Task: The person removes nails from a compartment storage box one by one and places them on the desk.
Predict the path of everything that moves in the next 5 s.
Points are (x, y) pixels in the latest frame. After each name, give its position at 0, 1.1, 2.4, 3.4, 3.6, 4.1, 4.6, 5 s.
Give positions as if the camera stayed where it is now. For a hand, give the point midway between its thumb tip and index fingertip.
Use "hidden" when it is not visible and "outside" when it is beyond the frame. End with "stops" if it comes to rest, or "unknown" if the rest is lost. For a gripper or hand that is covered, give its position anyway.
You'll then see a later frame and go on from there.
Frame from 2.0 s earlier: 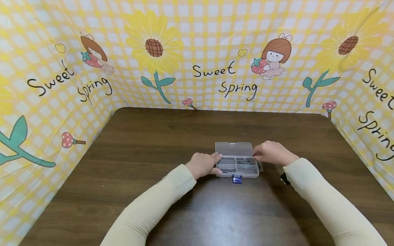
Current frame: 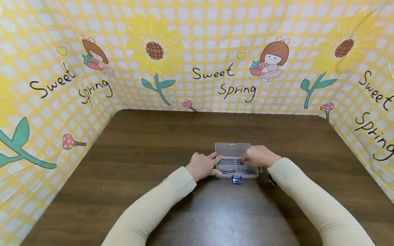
metal nail: hidden (253, 153) (278, 155) (279, 158) (278, 157) (278, 157) hidden hidden
right hand: (238, 164) (250, 155) (274, 155) (275, 158) (275, 157) (274, 158) (265, 156) (257, 156)

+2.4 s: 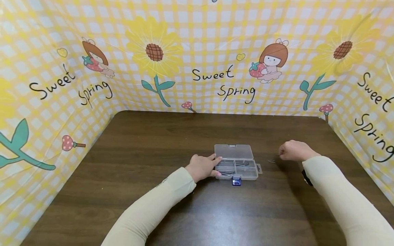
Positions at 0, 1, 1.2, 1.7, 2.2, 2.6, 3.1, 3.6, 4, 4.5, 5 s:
right hand: (273, 157) (275, 159) (275, 159) (274, 159) (265, 157) (257, 158) (248, 159) (240, 161) (236, 163) stops

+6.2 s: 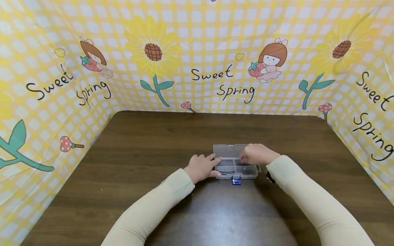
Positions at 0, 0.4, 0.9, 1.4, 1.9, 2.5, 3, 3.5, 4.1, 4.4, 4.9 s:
metal nail: hidden (245, 161) (256, 158) (269, 158) (282, 159) (281, 160) (279, 161) (279, 161) (278, 161) (277, 161) hidden
right hand: (235, 162) (241, 161) (251, 160) unknown

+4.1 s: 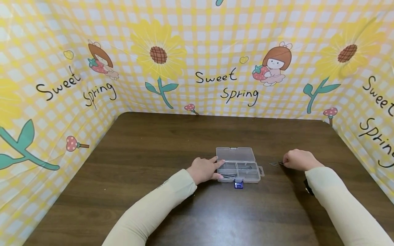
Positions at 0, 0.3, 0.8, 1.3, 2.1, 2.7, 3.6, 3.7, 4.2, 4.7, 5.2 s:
metal nail: hidden hidden hidden hidden hidden hidden (248, 164) (247, 164) (252, 163) (264, 161) (278, 163)
right hand: (279, 164) (276, 164) (265, 159) (251, 159) (243, 165) (241, 167) (242, 167) (244, 166) (250, 163) (261, 162) (275, 166)

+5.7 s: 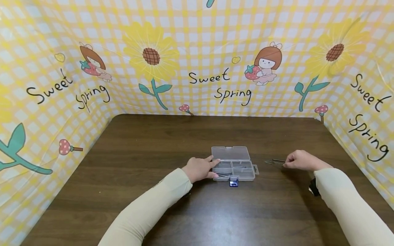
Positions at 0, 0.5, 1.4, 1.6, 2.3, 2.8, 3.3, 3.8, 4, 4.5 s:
right hand: (277, 167) (275, 168) (275, 169) (275, 169) (271, 166) (253, 160) (240, 160) (233, 162) (231, 164) (230, 166)

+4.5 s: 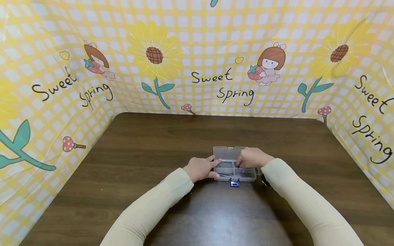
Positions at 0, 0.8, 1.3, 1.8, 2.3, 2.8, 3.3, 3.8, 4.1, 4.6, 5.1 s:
metal nail: hidden hidden hidden (241, 164) (250, 163) (265, 164) (278, 166) (281, 168) (280, 170) stops
right hand: (231, 166) (232, 166) (233, 164) (238, 162) (247, 162) (260, 165) (273, 166) (275, 167) (275, 169) (275, 172) (274, 172)

